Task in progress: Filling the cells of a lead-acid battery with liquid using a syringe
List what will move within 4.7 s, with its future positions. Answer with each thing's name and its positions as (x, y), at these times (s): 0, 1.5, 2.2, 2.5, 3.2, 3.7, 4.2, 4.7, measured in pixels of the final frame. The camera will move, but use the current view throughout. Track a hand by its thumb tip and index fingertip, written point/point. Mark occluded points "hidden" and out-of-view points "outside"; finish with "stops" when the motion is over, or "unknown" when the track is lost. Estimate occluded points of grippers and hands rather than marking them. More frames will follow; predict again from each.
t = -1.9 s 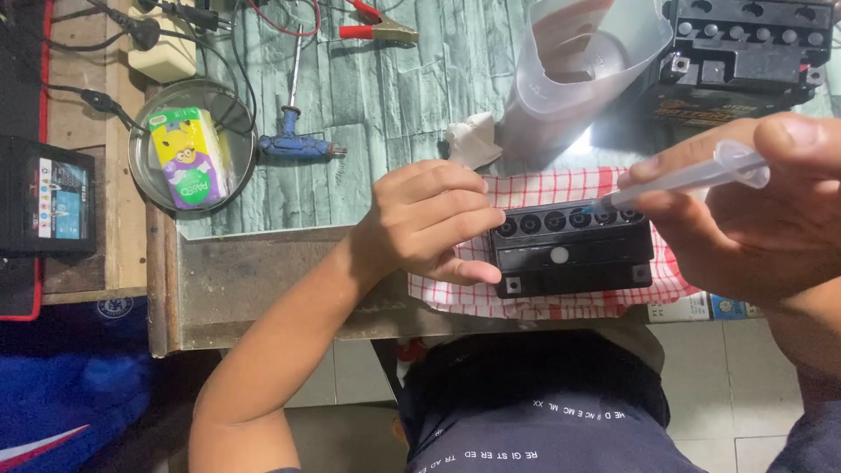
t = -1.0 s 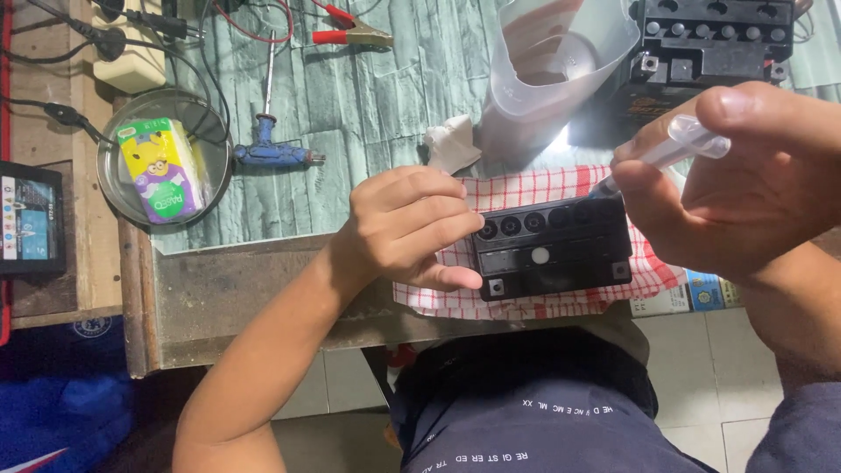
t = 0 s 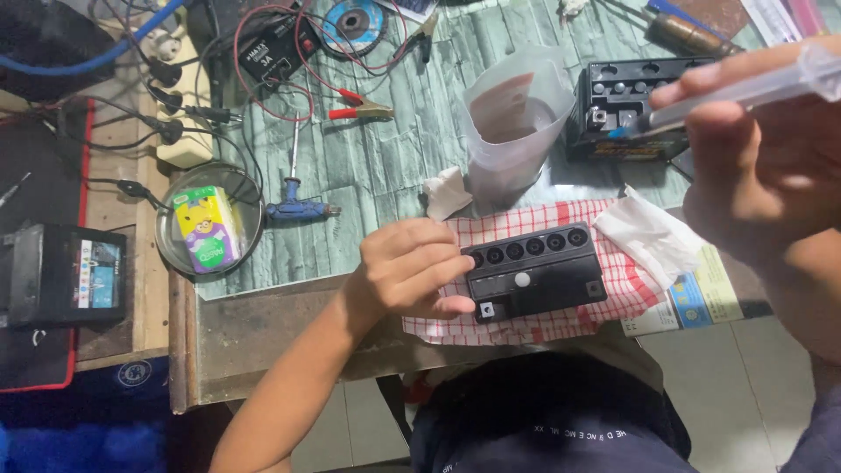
clear plastic syringe with blue needle hub: (736, 95) (543, 7) (548, 20) (549, 20) (548, 27) stops
left hand: (475, 310)/(464, 264) (536, 47)/(530, 42) (565, 49)/(538, 44) (562, 48)/(546, 37) (563, 59)/(538, 53) (561, 60)/(536, 53) (559, 71)/(534, 58) (557, 76)/(540, 59)
right hand: (711, 105)/(697, 82) (531, 21)/outside (528, 31)/(544, 12) (531, 35)/(558, 16) (526, 20)/(567, 8) (528, 4)/outside outside outside

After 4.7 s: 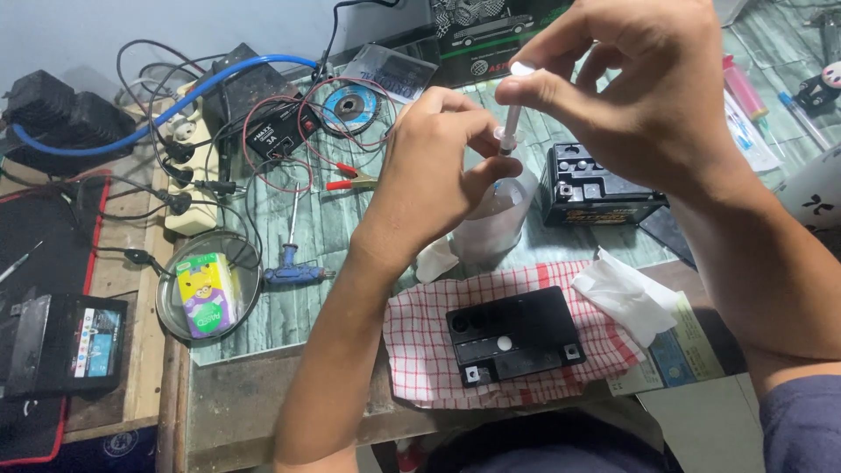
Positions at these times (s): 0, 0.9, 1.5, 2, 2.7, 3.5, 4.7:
right hand: (490, 77)/(525, 75) (493, 72)/(528, 73) (497, 66)/(535, 75) (496, 71)/(533, 78) (494, 72)/(537, 76) (494, 76)/(535, 74) (518, 59)/(552, 57)

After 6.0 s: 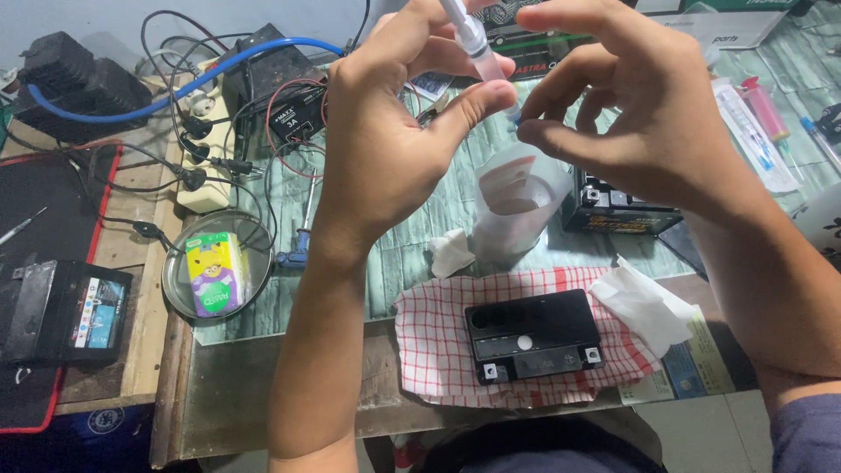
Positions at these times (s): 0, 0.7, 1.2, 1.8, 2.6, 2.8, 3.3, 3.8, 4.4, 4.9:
clear plastic syringe with blue needle hub: (476, 46) (534, 38) (608, 18) (657, 78) (649, 69) (646, 54) (647, 68) (685, 63) (701, 72) (688, 67)
left hand: (522, 82)/(481, 60) (533, 71)/(532, 20) (603, 169)/(574, 96) (614, 277)/(594, 196) (611, 266)/(576, 207) (608, 242)/(568, 191) (619, 249)/(551, 203) (614, 278)/(549, 216) (616, 271)/(584, 202) (620, 267)/(594, 181)
right hand: (524, 130)/(520, 22) (523, 130)/(548, 12) (572, 139)/(620, 3) (596, 235)/(612, 97) (591, 226)/(603, 116) (585, 218)/(603, 105) (584, 222)/(595, 99) (596, 214)/(585, 94) (611, 219)/(632, 81) (619, 211)/(637, 66)

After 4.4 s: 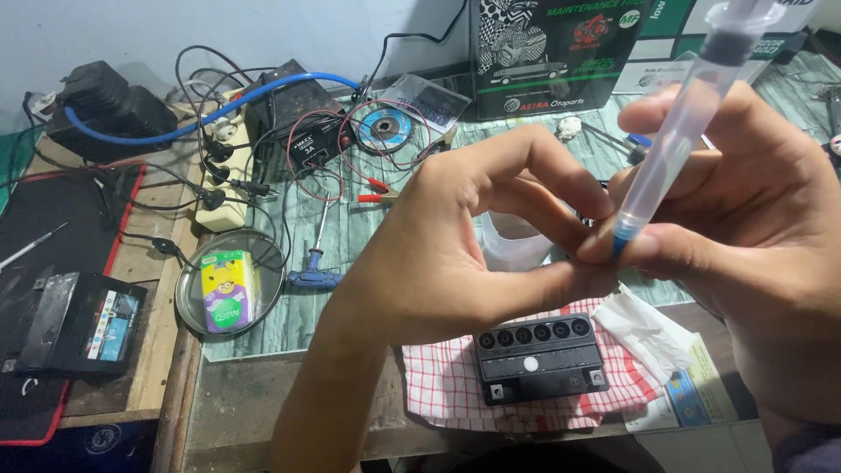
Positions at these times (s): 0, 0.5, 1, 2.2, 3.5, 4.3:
clear plastic syringe with blue needle hub: (686, 118) (675, 113) (701, 103) (643, 109) (546, 138) (530, 145)
left hand: (618, 284)/(589, 224) (621, 282)/(598, 207) (612, 294)/(592, 206) (605, 206)/(602, 127) (544, 174)/(566, 98) (549, 185)/(540, 149)
right hand: (612, 242)/(628, 122) (619, 234)/(632, 110) (623, 231)/(649, 107) (594, 249)/(639, 126) (623, 295)/(618, 269) (620, 295)/(663, 289)

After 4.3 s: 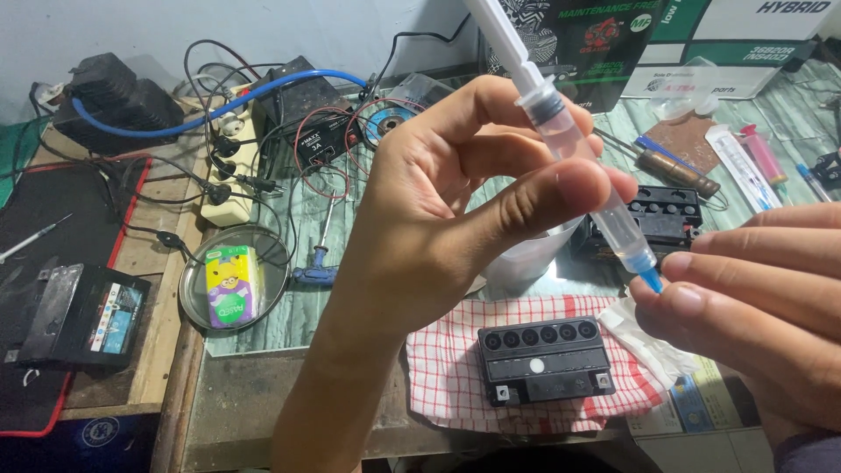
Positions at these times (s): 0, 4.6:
clear plastic syringe with blue needle hub: (568, 145) (779, 419)
left hand: (592, 185)/(574, 149) (487, 283)/(483, 291)
right hand: (636, 300)/(684, 295) outside

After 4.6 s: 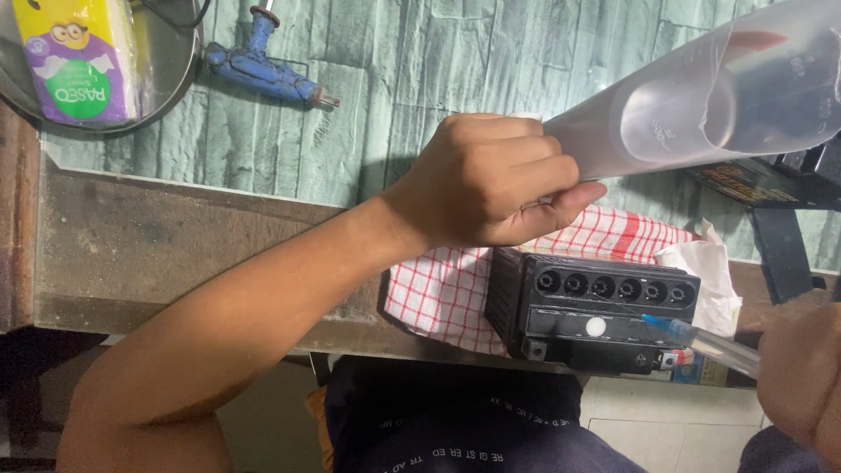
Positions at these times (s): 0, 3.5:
right hand: (788, 362)/(795, 388) (780, 440)/outside

